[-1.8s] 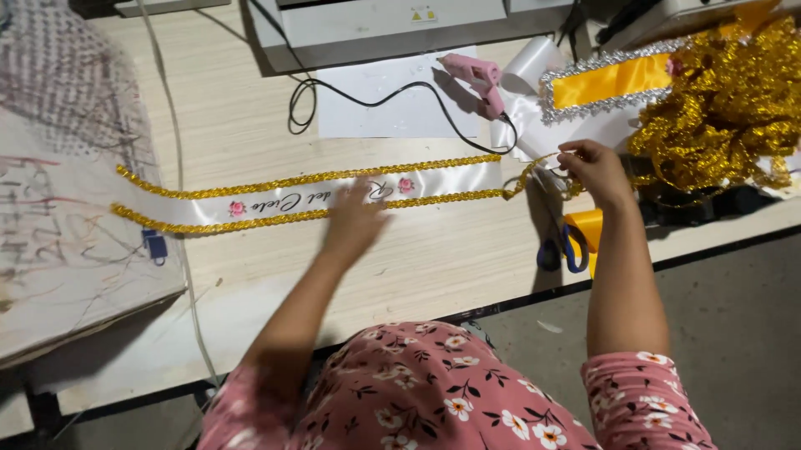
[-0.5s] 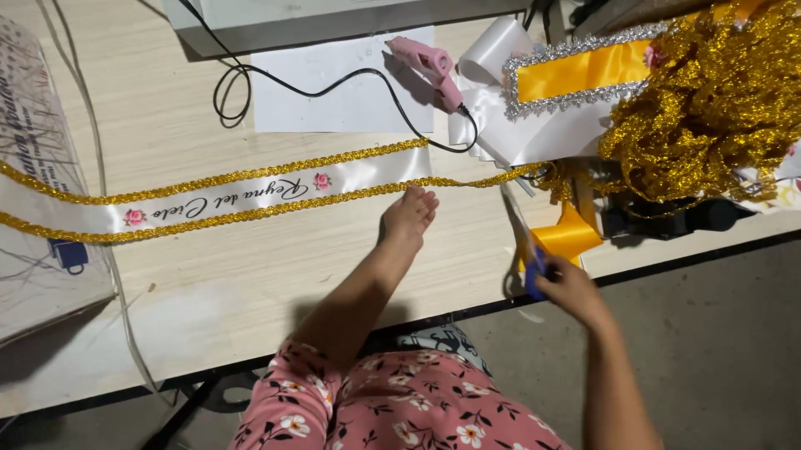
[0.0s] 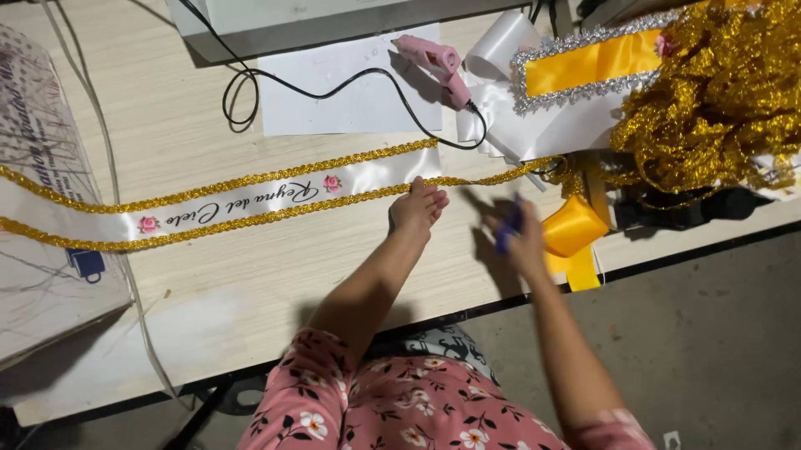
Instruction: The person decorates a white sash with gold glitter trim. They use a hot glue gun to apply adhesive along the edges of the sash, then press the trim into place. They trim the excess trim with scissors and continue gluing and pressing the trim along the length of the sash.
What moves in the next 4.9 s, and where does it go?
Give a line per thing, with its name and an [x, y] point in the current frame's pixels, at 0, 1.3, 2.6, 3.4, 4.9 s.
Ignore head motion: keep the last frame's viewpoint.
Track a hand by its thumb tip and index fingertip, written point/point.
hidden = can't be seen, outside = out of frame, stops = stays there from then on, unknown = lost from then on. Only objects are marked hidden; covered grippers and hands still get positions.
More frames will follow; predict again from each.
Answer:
blue-handled scissors: [497, 221] [494, 201] [448, 208] stops
left hand: [419, 179]/[436, 191] [425, 164]/[427, 166] [427, 164]/[428, 167] [425, 157]/[429, 149] [438, 157]/[445, 150]
right hand: [492, 220]/[504, 202] [471, 223]/[480, 214] [446, 234]/[442, 234] [443, 237]/[444, 241] [453, 237]/[446, 237]

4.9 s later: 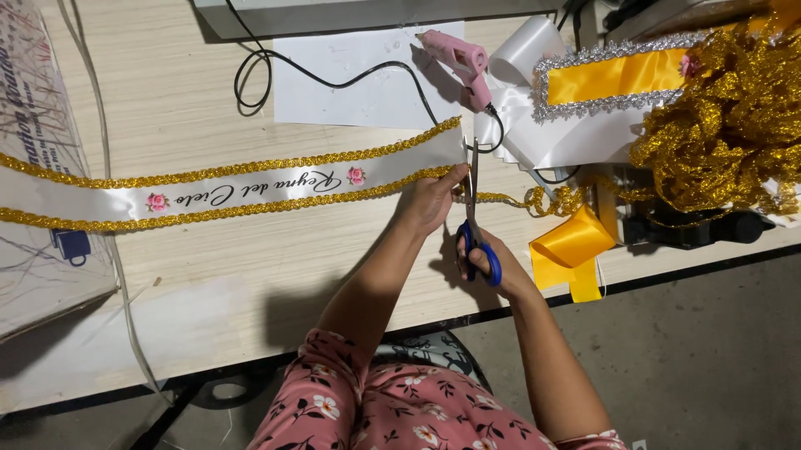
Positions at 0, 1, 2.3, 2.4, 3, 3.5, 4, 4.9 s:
white lettered sash with gold edges: [243, 194] [244, 191] [284, 192] [287, 192] [328, 182] [306, 199] stops
blue-handled scissors: [473, 222] [470, 214] [531, 232] stops
strand of gold glitter trim: [519, 202] [514, 205] [507, 216] [507, 216] [506, 221] [459, 252] [374, 286] outside
left hand: [460, 167]/[466, 160] [463, 173]/[471, 178] [506, 166]/[504, 164] [504, 172]/[504, 172] [465, 218]/[469, 212] [434, 263]/[434, 257] [334, 292]/[341, 283] [93, 443]/outside
right hand: [474, 254]/[461, 249] [473, 243]/[456, 239] [535, 182]/[530, 183] [511, 170]/[509, 170] [531, 141]/[529, 154] [481, 210]/[485, 184] [454, 239]/[455, 241] [275, 344]/[267, 379]

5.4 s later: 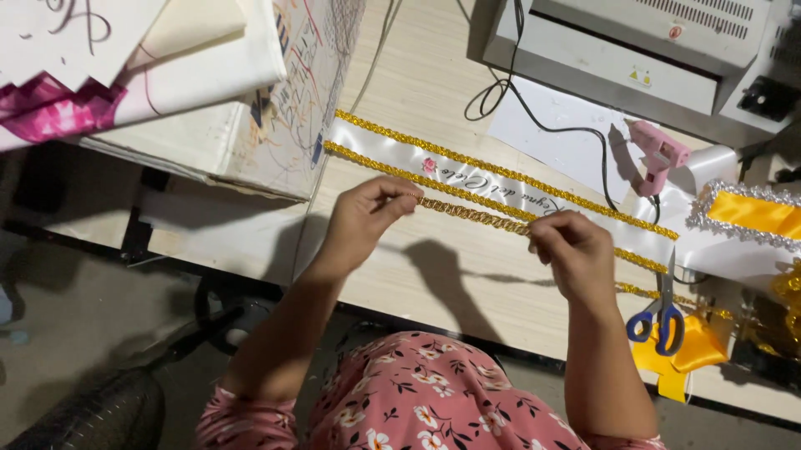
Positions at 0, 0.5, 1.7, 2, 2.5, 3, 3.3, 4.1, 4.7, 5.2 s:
white lettered sash with gold edges: [492, 191] [492, 191] [492, 191] [492, 191] [492, 191] [492, 191] [492, 191] [568, 220] [609, 247] [590, 238]
pink hot glue gun: [657, 153] [657, 153] [657, 153] [657, 153] [657, 153] [657, 153] [657, 153] [663, 155] [671, 158] [675, 120]
strand of gold glitter trim: [476, 216] [448, 207] [410, 191] [395, 174] [373, 157] [373, 166] [402, 177] [552, 267] stops
left hand: [412, 207]/[414, 201] [384, 190]/[386, 195] [381, 184]/[378, 183] [361, 180]/[359, 177] [361, 179]/[360, 177] [362, 185]/[359, 184] [370, 192]/[371, 186] [443, 230]/[443, 225] [492, 260]/[494, 250] [459, 238]/[457, 229]
right hand: [540, 231]/[542, 233] [507, 215]/[504, 219] [419, 198]/[427, 172] [424, 158]/[423, 166] [386, 134]/[385, 133] [378, 138]/[383, 135] [417, 159]/[422, 163] [646, 178]/[663, 166] [661, 172]/[676, 162] [672, 140]/[686, 120]

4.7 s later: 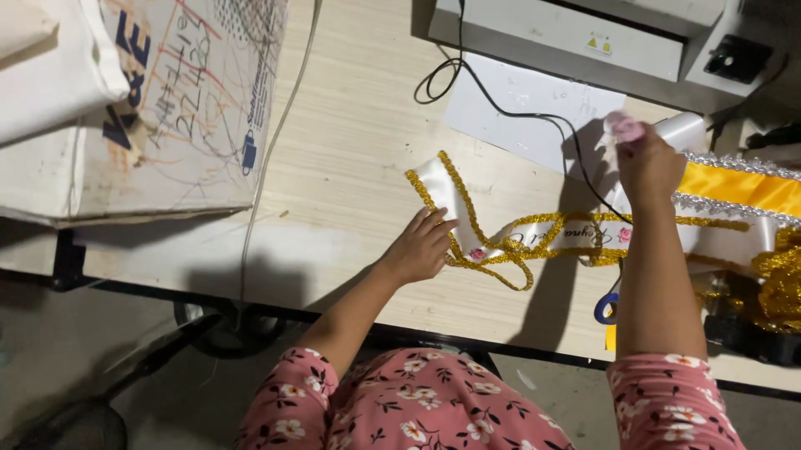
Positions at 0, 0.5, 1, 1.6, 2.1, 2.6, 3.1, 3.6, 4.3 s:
white lettered sash with gold edges: [551, 235] [505, 230] [393, 220] stops
pink hot glue gun: [623, 131] [594, 96] [360, 160] [346, 167] [351, 163] [359, 151] [365, 141] [367, 136] [388, 119]
left hand: [440, 252]/[442, 241] [402, 231]/[399, 222] [403, 219]/[402, 209] stops
right hand: [618, 145]/[633, 134] [611, 115]/[626, 90] [387, 163]/[390, 160] [372, 173]/[382, 163] [375, 169]/[385, 154] [384, 157]/[390, 144] [389, 148]/[398, 138] [388, 144]/[397, 133] [409, 137]/[420, 123]

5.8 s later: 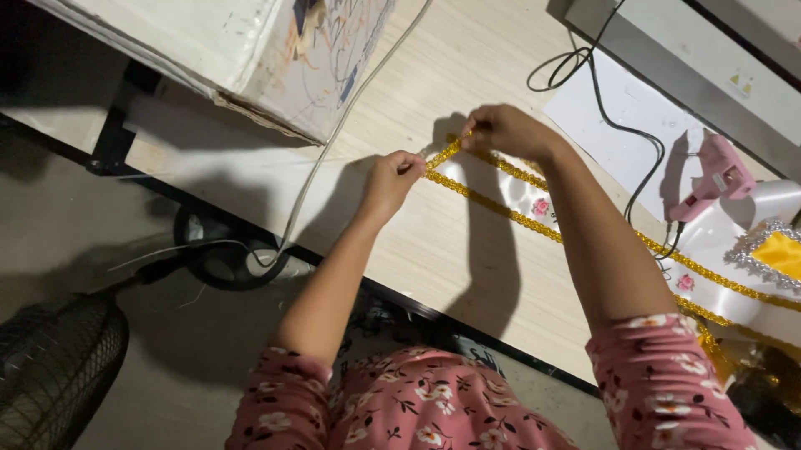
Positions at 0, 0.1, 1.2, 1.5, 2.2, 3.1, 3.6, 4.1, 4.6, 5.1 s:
strand of gold glitter trim: [444, 154] [443, 150] [439, 152] [439, 153] [438, 153] [430, 158] [429, 158] [445, 125] [447, 122] [453, 119]
left hand: [424, 167]/[425, 163] [426, 165]/[426, 164] [431, 171]/[423, 170] [430, 171]/[423, 171] [429, 173]/[420, 172] [459, 186]/[447, 180] [472, 186]/[448, 181] [477, 194]/[451, 178] [434, 207]/[424, 182] [434, 203]/[424, 177]
right hand: [464, 145]/[465, 142] [462, 137]/[463, 134] [451, 135]/[459, 121] [449, 137]/[461, 122] [449, 133]/[459, 120] [442, 143]/[455, 127] [435, 144]/[457, 129] [455, 161]/[446, 143] [458, 169]/[440, 142] [459, 171]/[447, 141]

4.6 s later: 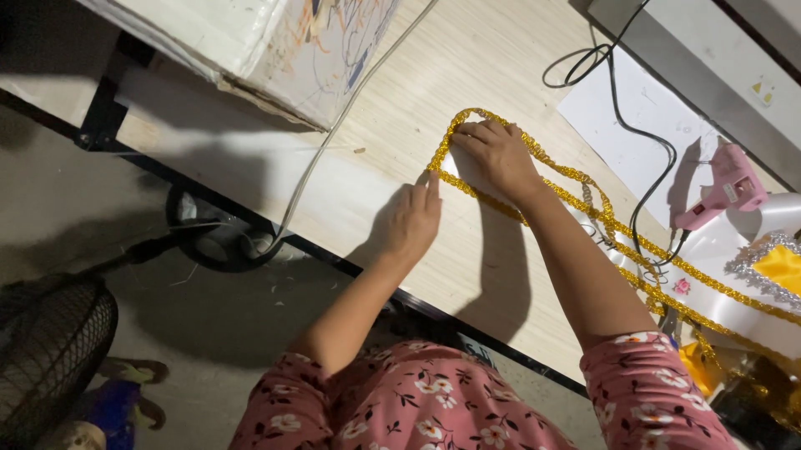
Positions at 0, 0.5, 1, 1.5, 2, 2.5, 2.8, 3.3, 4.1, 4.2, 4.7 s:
strand of gold glitter trim: [466, 115] [472, 112] [484, 103] [490, 110] [496, 106] [493, 109] [493, 106] [495, 106] [496, 101] [491, 103] [478, 100]
left hand: [443, 202]/[435, 175] [444, 198]/[436, 171] [450, 192]/[442, 162] [452, 183]/[452, 160] [452, 183]/[452, 170] [453, 179]/[455, 164] [452, 180]/[454, 163] [447, 173]/[452, 165] [449, 175]/[457, 165] [448, 176]/[457, 166] [425, 157]/[429, 145]
right hand: [471, 164]/[455, 135] [471, 166]/[462, 134] [461, 167]/[457, 153] [469, 172]/[469, 141] [474, 166]/[478, 129] [467, 160]/[473, 134] [470, 147]/[471, 125] [452, 158]/[475, 126] [469, 128]/[478, 123] [474, 123]/[480, 121] [492, 114]/[493, 117]

